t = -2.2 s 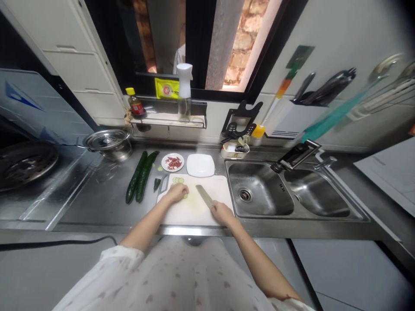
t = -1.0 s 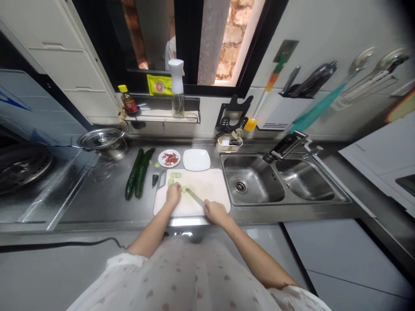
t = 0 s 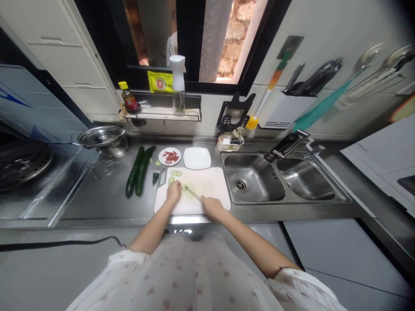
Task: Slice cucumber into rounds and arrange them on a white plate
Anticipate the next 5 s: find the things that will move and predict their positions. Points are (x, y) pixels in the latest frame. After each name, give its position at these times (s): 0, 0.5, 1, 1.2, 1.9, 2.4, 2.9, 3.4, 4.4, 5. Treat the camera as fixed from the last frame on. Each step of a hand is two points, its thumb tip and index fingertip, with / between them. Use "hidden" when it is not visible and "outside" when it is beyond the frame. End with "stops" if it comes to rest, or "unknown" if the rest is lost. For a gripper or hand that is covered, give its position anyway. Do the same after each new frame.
kitchen knife: (196, 196) (194, 195) (197, 197) (196, 197) (195, 195) (195, 194) (194, 192) (194, 193) (210, 188) (207, 185)
right hand: (206, 204)/(203, 202) (204, 202)/(201, 200) (208, 206)/(204, 203) (206, 204)/(204, 202) (204, 201)/(201, 200) (204, 201)/(202, 200) (204, 197)/(202, 198) (203, 198)/(201, 199) (216, 197)/(215, 196) (212, 193)/(212, 193)

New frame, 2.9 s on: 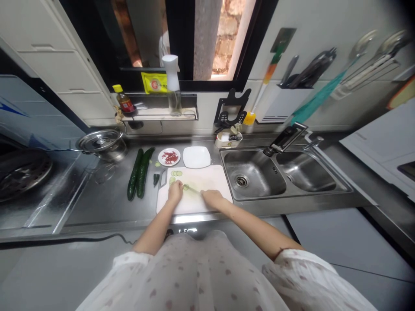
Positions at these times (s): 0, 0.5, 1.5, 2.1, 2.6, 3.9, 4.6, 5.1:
kitchen knife: (195, 191) (195, 192) (211, 186) (208, 183) stops
round cucumber slice: (179, 174) (179, 174) (179, 174) (179, 174) (179, 174) (179, 174) (181, 172) (187, 183)
right hand: (205, 196)/(204, 197) (204, 196)/(203, 197) (217, 194)/(216, 194) (214, 191)/(213, 191) stops

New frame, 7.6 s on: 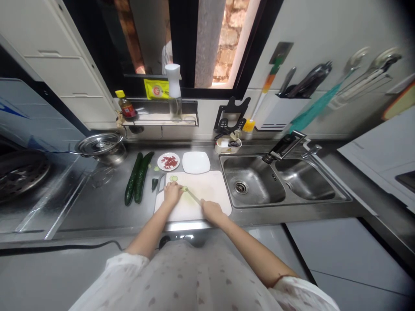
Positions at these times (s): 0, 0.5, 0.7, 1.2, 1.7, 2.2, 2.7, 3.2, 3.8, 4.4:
right hand: (205, 206)/(202, 205) (201, 203)/(199, 202) (202, 204)/(199, 202) (202, 204)/(200, 203) (202, 204)/(199, 202) (202, 204)/(199, 202) (204, 205)/(201, 203) (202, 201)/(200, 201) (202, 199)/(200, 200) (209, 205)/(208, 203)

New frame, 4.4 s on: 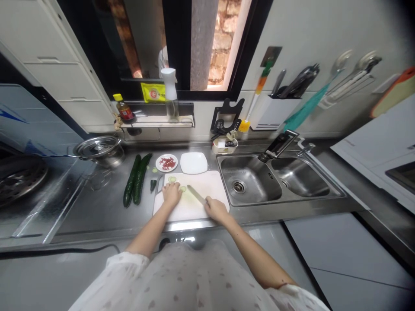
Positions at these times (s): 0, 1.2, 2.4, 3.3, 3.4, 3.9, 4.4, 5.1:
kitchen knife: (198, 197) (204, 190) stops
round cucumber slice: (172, 179) (172, 179) (172, 179) (174, 178) (174, 178) (184, 185) (187, 193) (187, 195)
left hand: (181, 189)/(179, 187) (184, 192)/(184, 191) (171, 184)/(171, 179) (173, 178)/(172, 178) (173, 179)/(172, 178) (181, 182)/(182, 182) (186, 191)/(189, 193) (187, 194)/(186, 193)

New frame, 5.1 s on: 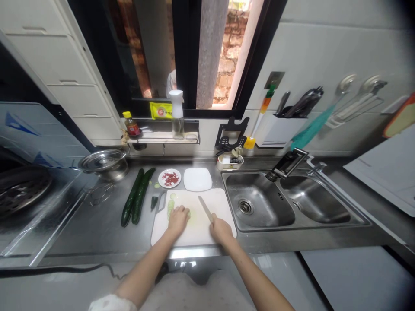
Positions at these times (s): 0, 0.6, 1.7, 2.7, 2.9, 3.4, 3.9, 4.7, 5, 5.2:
kitchen knife: (206, 210) (202, 219) (198, 225) (199, 226) (197, 224) (197, 224) (197, 223) stops
right hand: (215, 224)/(212, 218) (213, 231)/(210, 227) (210, 237)/(208, 233) (211, 236)/(207, 233) (210, 235)/(206, 231) (209, 234)/(205, 230) (209, 235)/(205, 230) (208, 235)/(204, 230) (209, 233)/(205, 229) (209, 230)/(205, 227)

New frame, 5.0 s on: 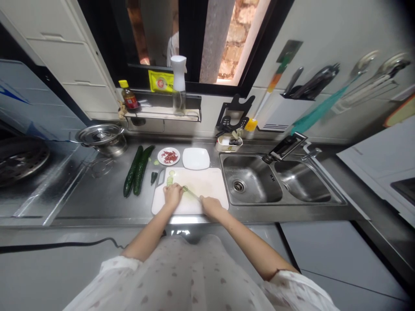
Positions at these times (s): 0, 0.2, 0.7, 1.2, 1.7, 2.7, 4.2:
kitchen knife: (194, 194) (194, 194) (197, 195) (199, 199) (201, 197) (203, 187) (203, 187)
left hand: (183, 189)/(183, 191) (183, 189)/(183, 191) (183, 189)/(182, 191) (183, 189)/(182, 192) (182, 189)/(182, 190) (185, 188)/(183, 187) (167, 192)/(167, 192)
right hand: (205, 205)/(202, 202) (206, 202)/(202, 200) (208, 205)/(204, 202) (209, 210)/(206, 206) (210, 207)/(208, 205) (209, 198)/(208, 196) (208, 198)/(208, 196)

